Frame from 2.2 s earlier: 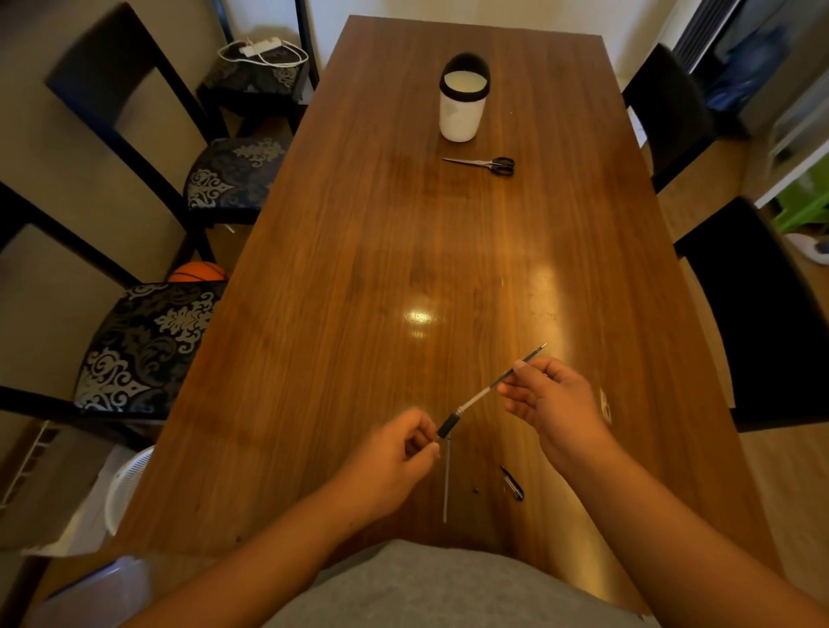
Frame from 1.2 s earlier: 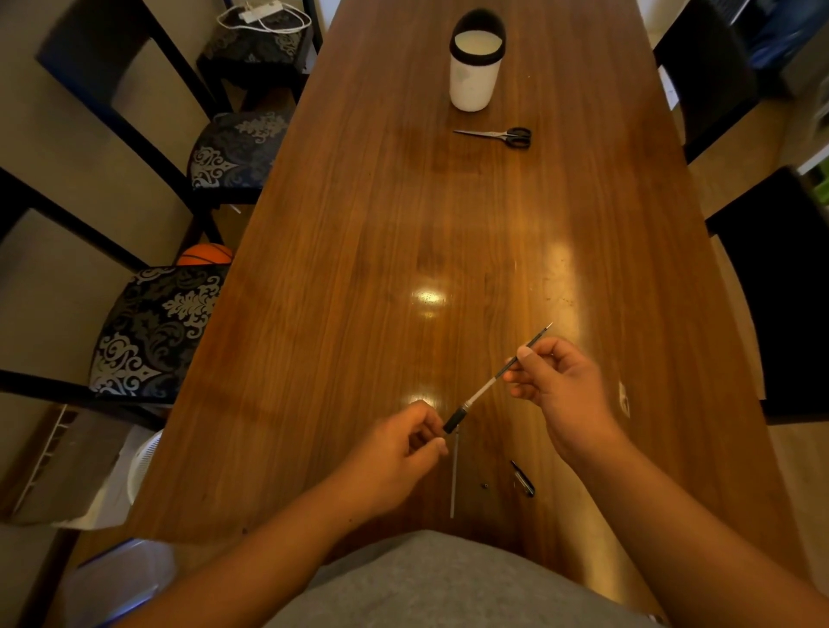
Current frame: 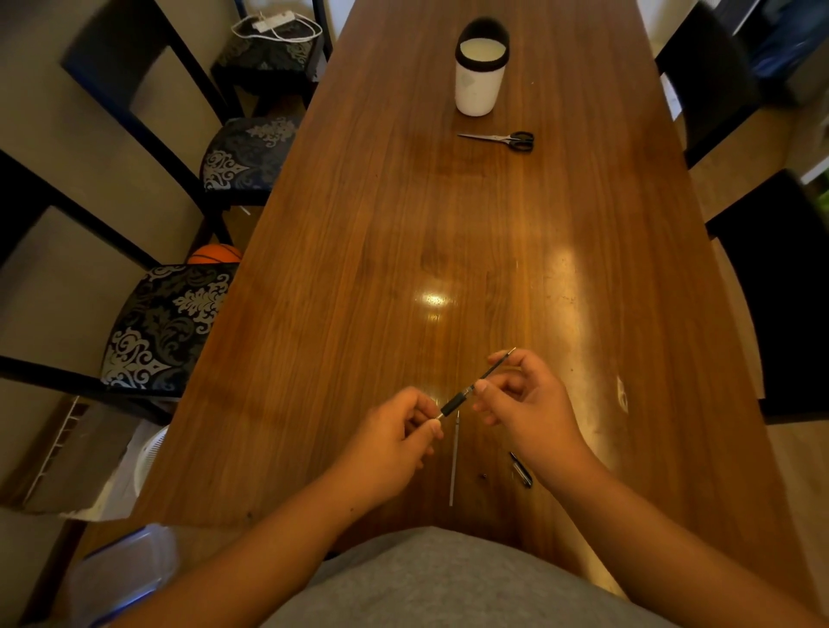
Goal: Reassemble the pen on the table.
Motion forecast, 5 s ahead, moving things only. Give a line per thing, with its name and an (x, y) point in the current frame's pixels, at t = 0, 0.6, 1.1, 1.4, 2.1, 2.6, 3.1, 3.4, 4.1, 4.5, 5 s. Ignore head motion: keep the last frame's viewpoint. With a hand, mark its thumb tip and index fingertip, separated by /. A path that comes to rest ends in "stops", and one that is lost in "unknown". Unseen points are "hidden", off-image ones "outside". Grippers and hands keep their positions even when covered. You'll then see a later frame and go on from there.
pen barrel with black grip: (451, 407) (440, 423) (408, 448) (392, 457) (420, 454) (441, 455) (454, 441) (458, 450) (458, 454) stops
black ink refill: (491, 370) (461, 400) (427, 422) (411, 432) hidden hidden hidden hidden hidden hidden hidden
small metal pen tip cone: (482, 475) hidden hidden hidden (455, 428) (470, 435) (477, 422) (478, 425) (481, 430) stops
left hand: (436, 421)/(444, 418) (427, 441)/(432, 436) (398, 469)/(398, 466) (380, 480)/(381, 476) (403, 473)/(406, 467) (424, 470)/(430, 466) (432, 456)/(448, 459) (436, 464)/(448, 464) (435, 469)/(452, 474) (430, 466)/(452, 479) (436, 470)/(455, 483)
right hand: (477, 384)/(485, 362) (439, 443)/(440, 420) (479, 482)/(479, 470) (483, 469)/(474, 473) (465, 437)/(463, 433) (469, 443)/(463, 439) (470, 429)/(459, 417) (475, 436)/(474, 440) (480, 440)/(470, 429) (479, 444)/(469, 430) (482, 443)/(469, 437)

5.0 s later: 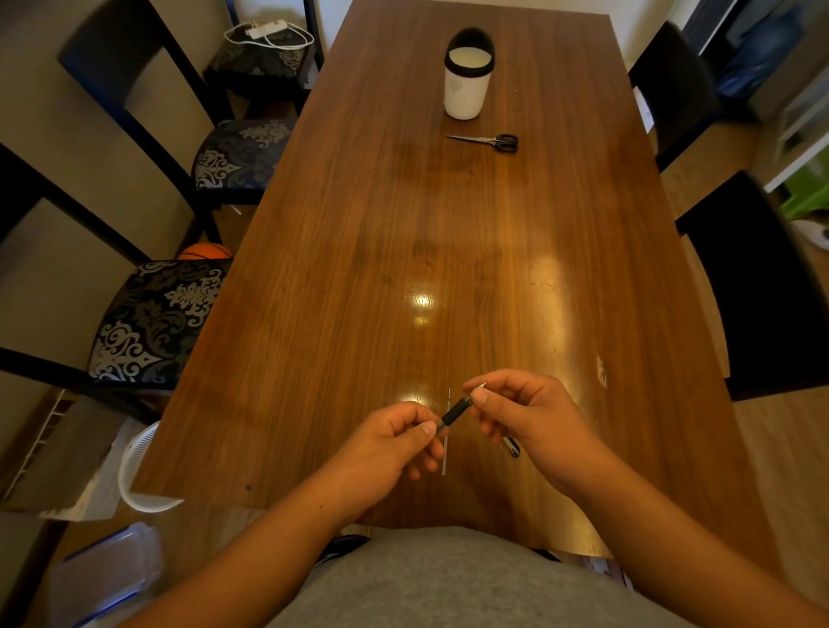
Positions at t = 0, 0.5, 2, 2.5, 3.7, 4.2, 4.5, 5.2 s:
pen barrel with black grip: (455, 412) (457, 415) (399, 433) (424, 427) (449, 421) (439, 412) (415, 419) (421, 409)
small metal pen tip cone: (475, 390) hidden (415, 414) (445, 409) hidden hidden hidden hidden
pen cap with black clip: (510, 445) (510, 445) (505, 432) (497, 399) (479, 397) (467, 393) (427, 396) (433, 392)
left hand: (432, 424)/(450, 433) (440, 432)/(448, 432) (389, 447)/(397, 447) (412, 441)/(424, 439) (435, 431)/(453, 434) (428, 422)/(440, 423) (405, 439)/(415, 430) (412, 423)/(405, 429)
right hand: (474, 395)/(463, 391) (472, 391)/(468, 399) (501, 436)/(506, 439) (488, 401)/(492, 396) (472, 400)/(466, 388) (462, 393)/(455, 384) (482, 432)/(489, 405) (498, 466)/(511, 425)

